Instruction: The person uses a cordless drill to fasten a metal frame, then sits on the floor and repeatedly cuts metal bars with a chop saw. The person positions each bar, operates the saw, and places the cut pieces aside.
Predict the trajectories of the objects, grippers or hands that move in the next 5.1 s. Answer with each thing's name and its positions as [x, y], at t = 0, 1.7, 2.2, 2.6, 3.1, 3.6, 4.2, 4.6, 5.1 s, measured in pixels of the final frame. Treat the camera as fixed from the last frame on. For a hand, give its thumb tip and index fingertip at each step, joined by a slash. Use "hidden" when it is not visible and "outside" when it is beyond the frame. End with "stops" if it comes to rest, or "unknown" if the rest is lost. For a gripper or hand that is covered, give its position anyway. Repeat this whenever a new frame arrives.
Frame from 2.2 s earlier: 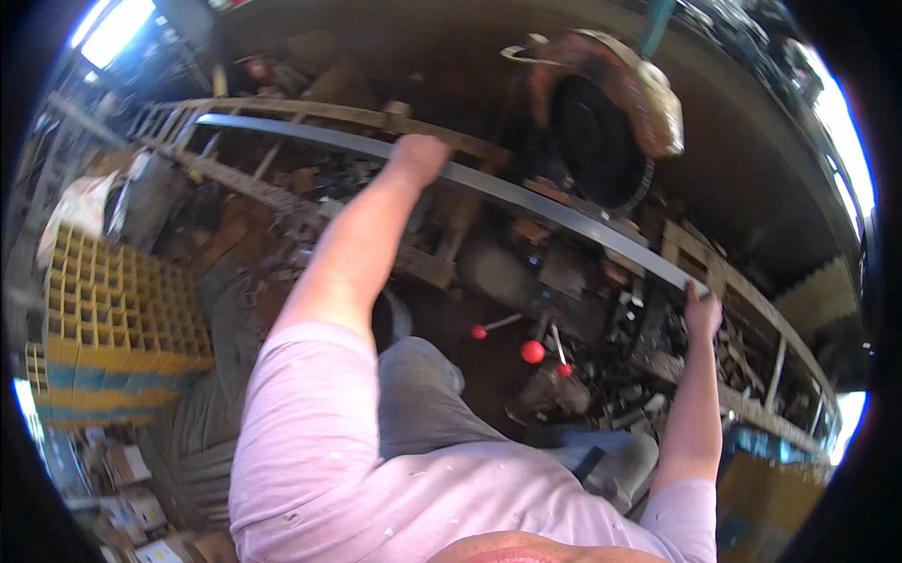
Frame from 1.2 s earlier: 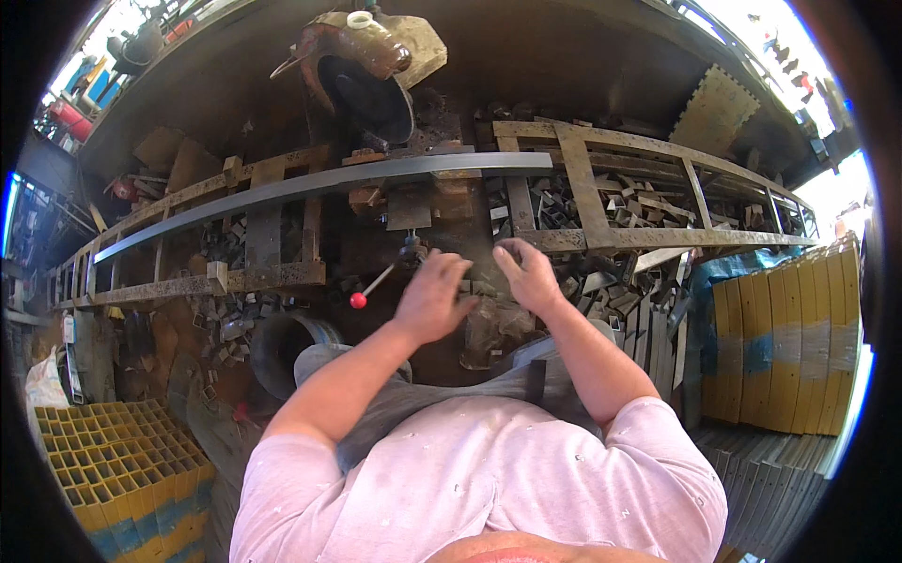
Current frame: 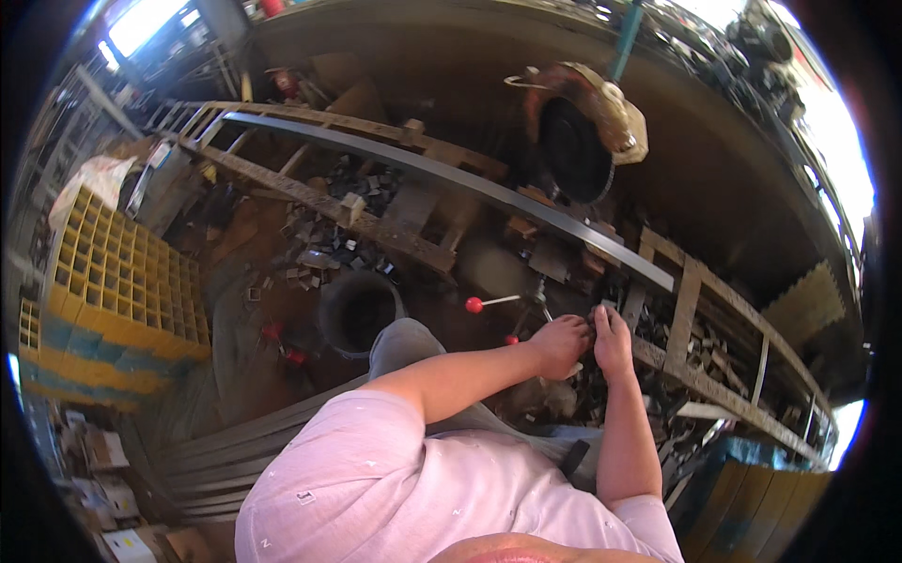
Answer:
chop saw head with blue lever: [581, 127] hidden hidden hidden [594, 154] [594, 157] stops
left hand: [575, 362]/[579, 343] [559, 391]/[562, 371] [549, 399]/[552, 381] [539, 404]/[544, 387] [540, 399]/[542, 382] stops

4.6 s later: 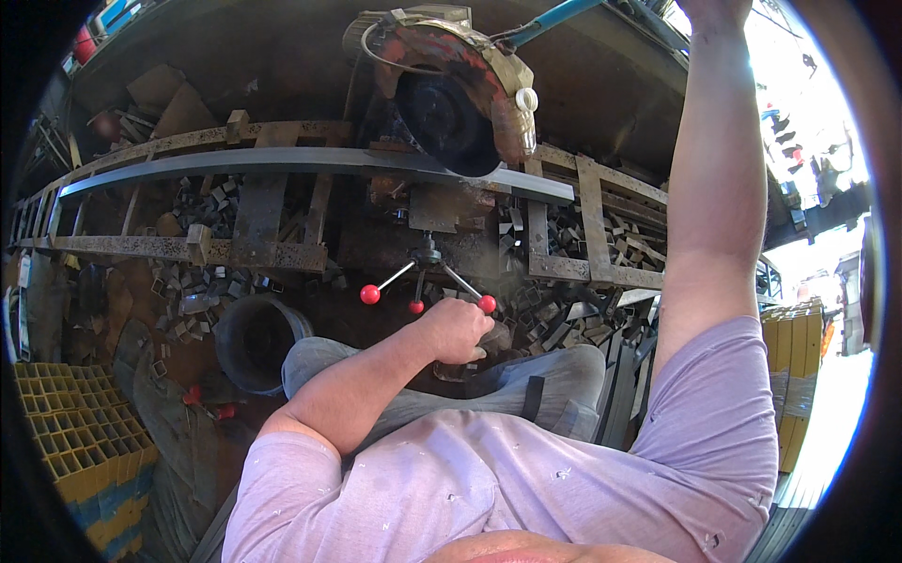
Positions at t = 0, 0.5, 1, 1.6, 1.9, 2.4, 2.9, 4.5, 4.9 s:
chop saw head with blue lever: [454, 87] [456, 89] [458, 92] [462, 104] [462, 105] [459, 99] [455, 96] [460, 80] [451, 66]
left hand: [478, 355]/[473, 335] [478, 356]/[471, 335] [477, 355]/[472, 334] [476, 356]/[474, 335] [476, 357]/[473, 335] [475, 357]/[474, 336] [472, 355]/[473, 333] [480, 350]/[479, 328] [474, 336]/[470, 314]

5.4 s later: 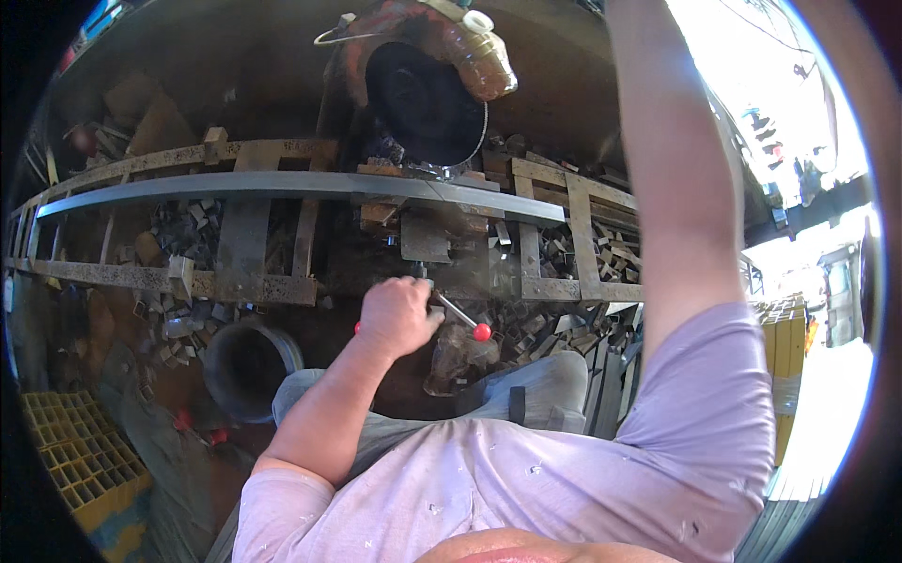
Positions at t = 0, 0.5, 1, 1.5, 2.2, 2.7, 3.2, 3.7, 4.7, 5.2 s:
long square steel tube: [271, 183] [271, 183] [271, 183] [271, 183] [271, 183] [271, 183] [271, 183] [271, 183] [271, 183] [220, 194]
short steel tube piece: [507, 203] [507, 203] [507, 203] [458, 191] [629, 246] [580, 425] [568, 394] [552, 394] hidden hidden
vise handwheel with red knobs: [420, 293] [405, 284] [384, 284] [407, 293] stops
left hand: [435, 319]/[415, 301] [379, 313]/[362, 304] [406, 317]/[402, 328] [432, 324]/[438, 342] [372, 370]/[373, 367] [421, 366]/[416, 361] [388, 388]/[381, 383] [386, 389]/[375, 387] [264, 208]/[263, 208] [266, 183]/[264, 192]
right hand: outside [437, 314]/[438, 315] [420, 358]/[422, 336] [507, 217]/[504, 189] [636, 285]/[643, 273] [566, 441]/[571, 442] [558, 413]/[566, 411] [540, 412]/[544, 411] [591, 371]/[587, 369] [610, 336]/[605, 331]

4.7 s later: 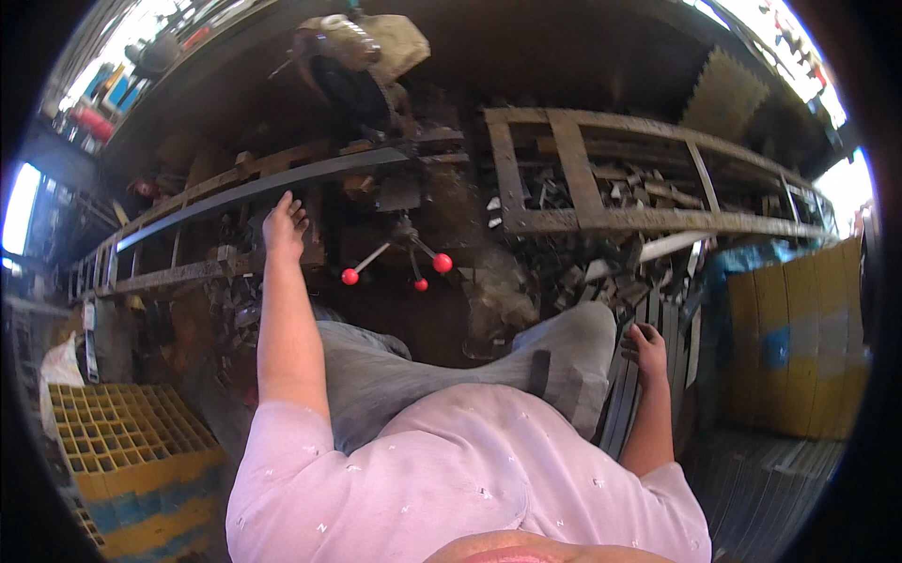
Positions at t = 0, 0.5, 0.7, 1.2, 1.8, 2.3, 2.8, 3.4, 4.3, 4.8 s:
long square steel tube: [254, 190] [252, 189] [247, 183] [203, 225] [178, 278] [202, 223] [243, 141] [166, 185] [163, 75] hidden
left hand: [289, 194]/[291, 195] [298, 178]/[298, 185] [295, 172]/[293, 180] [289, 207]/[286, 211] [231, 237]/[244, 223] [284, 187]/[303, 169] [348, 119]/[359, 115] [294, 274]/[308, 272] [165, 156]/[173, 182] [274, 393]/[271, 401]
right hand: [632, 327]/[630, 326] [627, 274]/[625, 270] [584, 245]/[582, 239] [403, 201]/[411, 150] [494, 258]/[502, 222] [635, 322]/[641, 289] [598, 387]/[603, 368] [297, 242]/[308, 266] [493, 301]/[488, 312] [487, 316]/[492, 316]

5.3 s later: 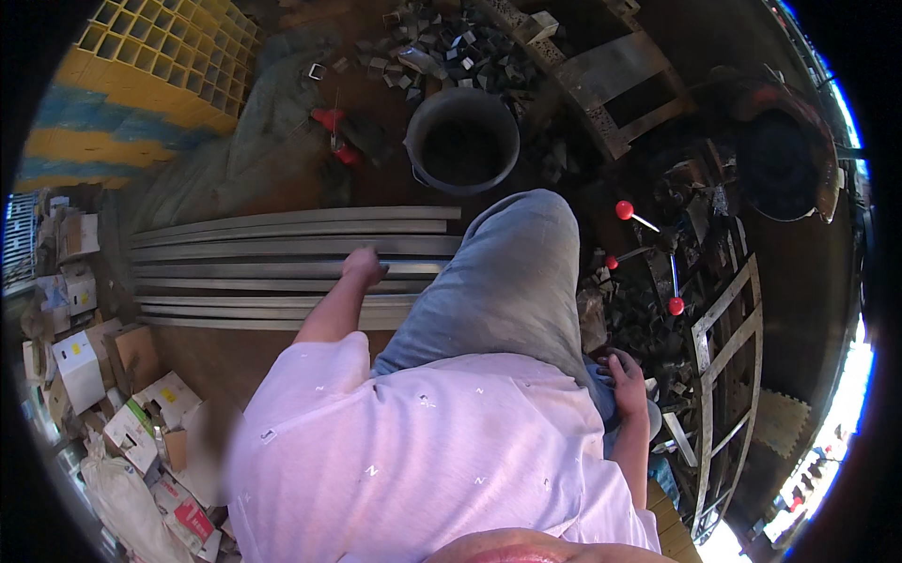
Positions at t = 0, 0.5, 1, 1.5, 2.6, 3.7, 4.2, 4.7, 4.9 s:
long square steel tube: [303, 228] [299, 229] [284, 225] [251, 227] [287, 284] [222, 373] hidden hidden hidden
left hand: [386, 270]/[372, 255] [441, 255]/[442, 234] [430, 258]/[430, 252] [456, 210]/[445, 187] [223, 223]/[247, 220] unknown
right hand: [609, 357]/[607, 351] [593, 378]/[603, 368] [606, 368]/[613, 354] [639, 318]/[636, 280] [791, 331]/[783, 310] [754, 296]/[739, 273] [738, 317]/[697, 299] [756, 562]/[796, 502] unknown

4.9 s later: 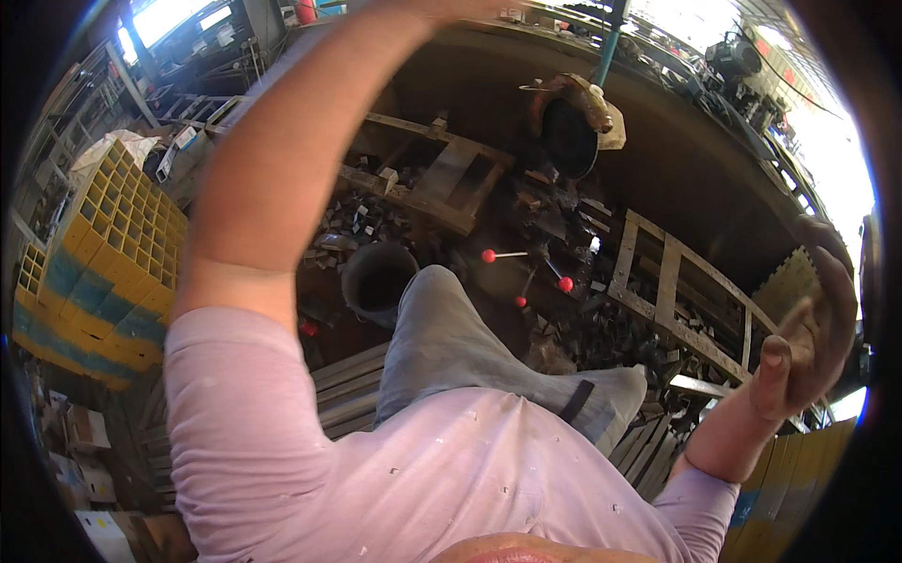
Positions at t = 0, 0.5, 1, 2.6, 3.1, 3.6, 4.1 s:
long square steel tube: hidden [514, 151] [471, 128] [292, 119] [404, 175] [425, 175] [472, 163]
left hand: outside [494, 160]/[502, 138] [447, 134]/[454, 119] unknown
right hand: [763, 337]/[819, 228] [726, 273]/[759, 224] [741, 270]/[766, 227] [615, 325]/[631, 300] [683, 410]/[705, 392] [668, 364]/[697, 351] [641, 262]/[660, 249]

